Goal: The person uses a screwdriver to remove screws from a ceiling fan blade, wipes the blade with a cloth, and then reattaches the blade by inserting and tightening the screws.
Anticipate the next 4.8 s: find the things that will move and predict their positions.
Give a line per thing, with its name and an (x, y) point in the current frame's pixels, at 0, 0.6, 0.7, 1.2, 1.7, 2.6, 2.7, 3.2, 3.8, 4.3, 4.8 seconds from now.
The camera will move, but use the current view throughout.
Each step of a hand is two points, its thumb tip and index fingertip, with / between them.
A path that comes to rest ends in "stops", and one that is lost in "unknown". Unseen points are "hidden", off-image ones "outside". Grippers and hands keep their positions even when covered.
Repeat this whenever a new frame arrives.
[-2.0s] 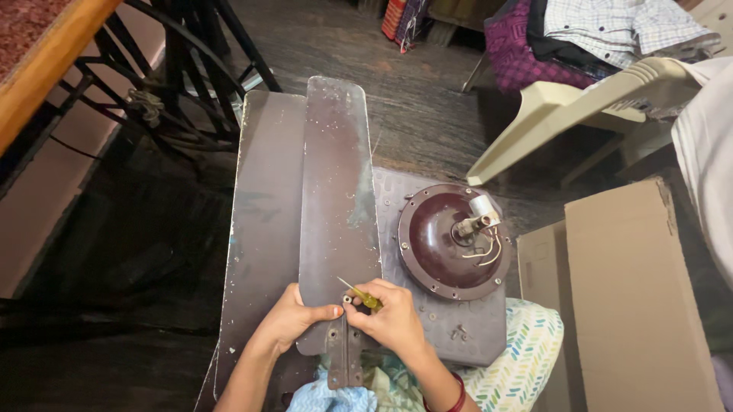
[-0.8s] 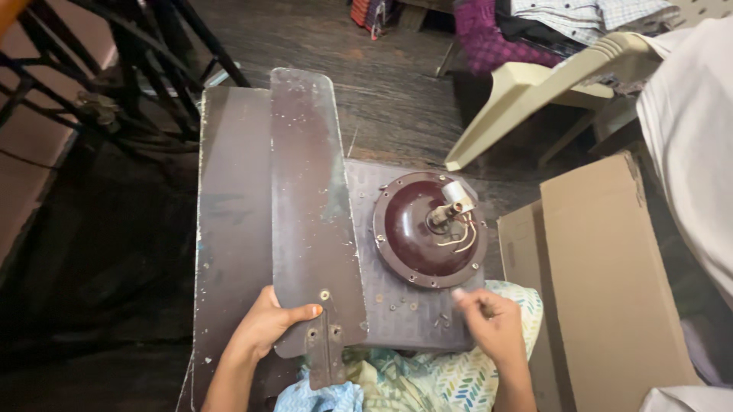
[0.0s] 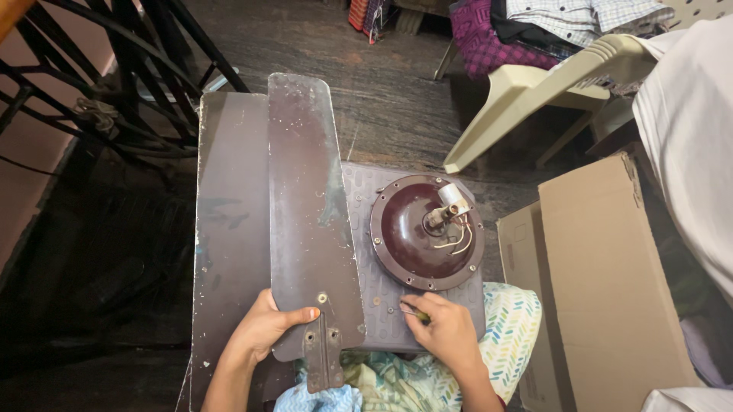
yellow-handled screwdriver: (417, 314) (344, 302) (343, 303) (338, 301) (337, 302) (339, 299) (339, 301) (340, 299) (340, 300) (343, 299) (345, 295)
right hand: (406, 313)/(405, 299) (331, 309)/(331, 297) (325, 310)/(327, 297) (320, 307)/(325, 295) (326, 306)/(310, 277) (324, 305)/(312, 277) (322, 311)/(313, 279) (325, 304)/(313, 276) (323, 311)/(318, 275) (327, 303)/(317, 274) (325, 311)/(324, 270)

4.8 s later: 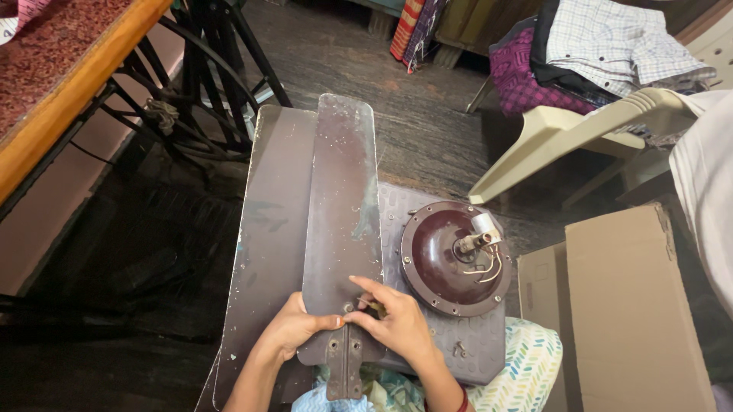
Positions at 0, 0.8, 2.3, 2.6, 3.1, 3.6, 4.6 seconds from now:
brown fan blade with metal bracket: (344, 232) (343, 232) (346, 216) (346, 210) (344, 206) stops
yellow-handled screwdriver: (373, 306) (372, 312) (359, 284) (356, 280) (357, 274) (361, 273) (367, 273)
left hand: (341, 322)/(344, 307) (341, 321)/(343, 303) (338, 296)/(340, 282) (338, 289)/(339, 275) (337, 282)/(339, 269) stops
right hand: (352, 319)/(356, 279) (360, 313)/(348, 282) (348, 288)/(354, 283) (355, 286)/(348, 273) (347, 277)/(351, 269) (348, 275)/(349, 270) (352, 273)/(354, 268)

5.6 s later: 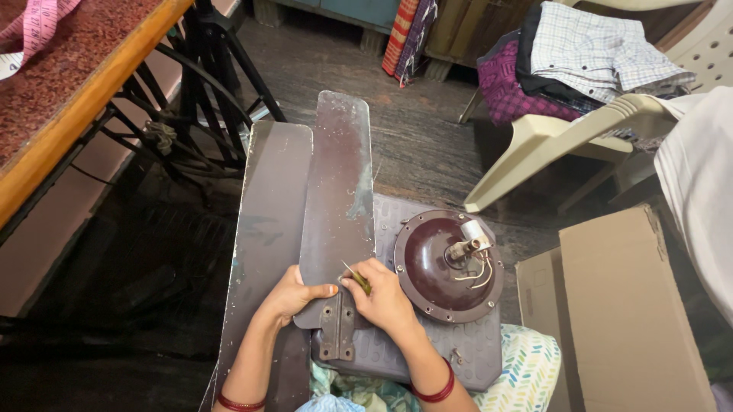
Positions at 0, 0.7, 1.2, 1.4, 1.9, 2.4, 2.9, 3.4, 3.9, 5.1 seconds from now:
yellow-handled screwdriver: (360, 279) (354, 278) (357, 277) (355, 277) (351, 275) (341, 278) (329, 267) (355, 277) (341, 285) (497, 355)
right hand: (347, 281)/(348, 274) (344, 281)/(348, 276) (349, 281)/(344, 262) (348, 281)/(344, 261) (347, 279)/(347, 260) (343, 281)/(352, 274) (335, 284)/(345, 274) (349, 280)/(348, 275) (350, 291)/(346, 279) (478, 349)/(479, 342)

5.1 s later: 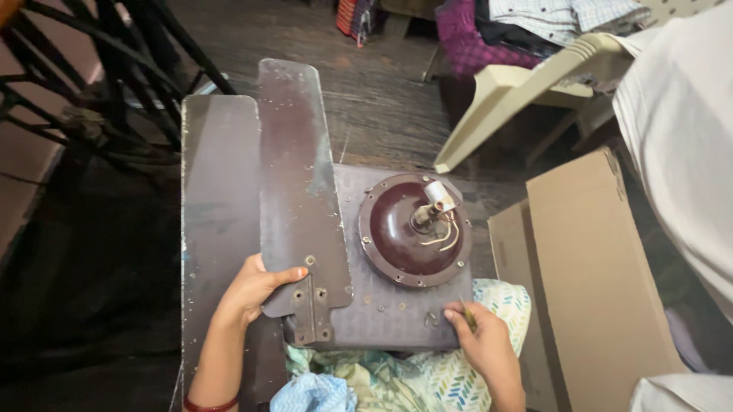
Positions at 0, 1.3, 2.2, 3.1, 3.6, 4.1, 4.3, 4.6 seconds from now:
brown fan blade with metal bracket: (300, 192) (304, 198) (299, 187) (294, 195) (301, 203) (303, 199) (305, 200) (327, 203)
yellow-handled screwdriver: (468, 316) (435, 314) (418, 323) (366, 351) (364, 357) (322, 350) (329, 357) (380, 339)
left hand: (303, 272)/(301, 260) (306, 273)/(304, 262) (307, 274)/(303, 258) (310, 273)/(306, 260) (317, 277)/(312, 266) (306, 275)/(308, 269) (314, 271)/(311, 267) (316, 277)/(316, 268)
right hand: (450, 313)/(450, 305) (437, 318)/(431, 302) (402, 317)/(395, 308) (349, 345)/(346, 321) (334, 364)/(353, 322) (311, 341)/(324, 314) (322, 335)/(329, 313) (361, 310)/(364, 312)

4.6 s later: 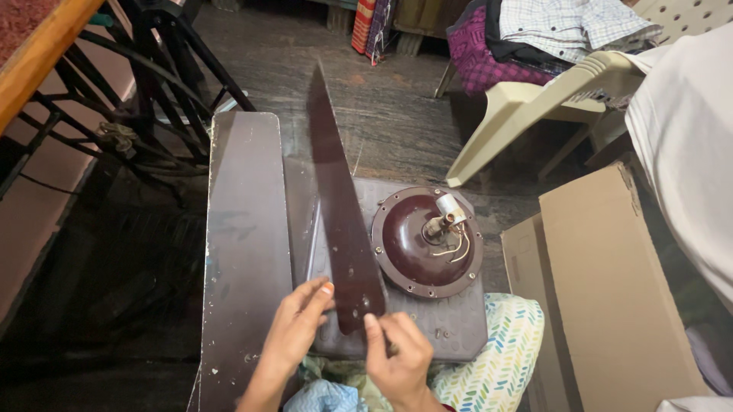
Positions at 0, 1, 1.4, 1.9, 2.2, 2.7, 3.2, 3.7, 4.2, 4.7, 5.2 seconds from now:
brown fan blade with metal bracket: (340, 212) (331, 175) (345, 176) (352, 183) (346, 185) (361, 195) (356, 190) (365, 184) (358, 208) (368, 177) (366, 187)
yellow-handled screwdriver: (391, 347) (437, 342) (430, 337) (391, 336) (383, 334) (377, 337) (391, 336) (390, 371) (389, 368) (395, 345) (402, 321)
left hand: (328, 284)/(327, 276) (329, 294)/(331, 253) (330, 294)/(335, 260) (334, 299)/(341, 271) (333, 300)/(338, 270) (335, 300)/(334, 259) (326, 297)/(325, 258) (335, 294)/(335, 255) (350, 322)/(337, 258) (351, 308)/(316, 274) (359, 318)/(360, 302)
right hand: (371, 318)/(374, 320) (416, 330)/(412, 317) (401, 325)/(396, 313) (370, 322)/(364, 311) (364, 323)/(360, 313) (363, 327)/(353, 315) (370, 321)/(369, 312) (393, 321)/(393, 308) (386, 314)/(391, 307) (380, 314)/(379, 309) (377, 306)/(376, 294)

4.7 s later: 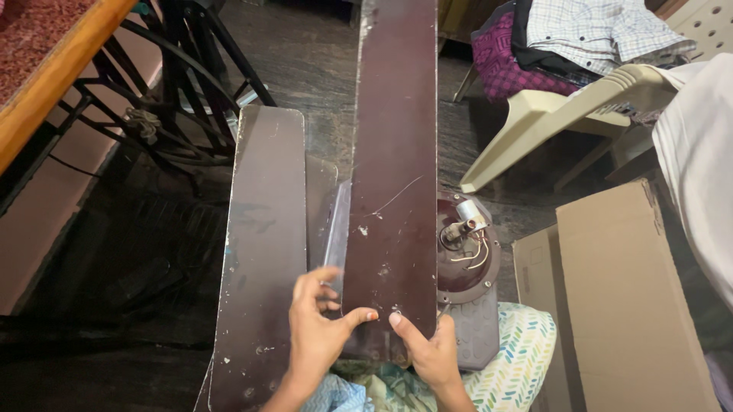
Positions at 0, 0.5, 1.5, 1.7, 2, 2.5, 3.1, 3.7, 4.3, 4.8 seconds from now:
brown fan blade with metal bracket: (394, 181) (392, 190) (350, 218) (346, 217) stops
yellow-handled screwdriver: (412, 350) (421, 326) (359, 351) (356, 352) (354, 343) (449, 336) (445, 330) (394, 323) stops
small metal washer: hidden hidden (428, 319) (428, 319) (428, 319) (428, 319) (426, 321) (369, 314) stops
left hand: (370, 310)/(337, 274) (379, 320)/(380, 304) (349, 299)/(355, 307) (339, 298)/(341, 303) (337, 305)/(347, 297) (331, 307)/(343, 297) (331, 308)/(342, 296) (330, 308)/(340, 297) (331, 310)/(341, 295) (336, 318)/(343, 299)
right hand: (398, 318)/(397, 312) (397, 310)/(395, 298) (345, 342)/(353, 299) (336, 346)/(348, 301) (346, 344)/(346, 309) (440, 329)/(438, 319) (427, 323)/(431, 317) (374, 316)/(373, 311) stops

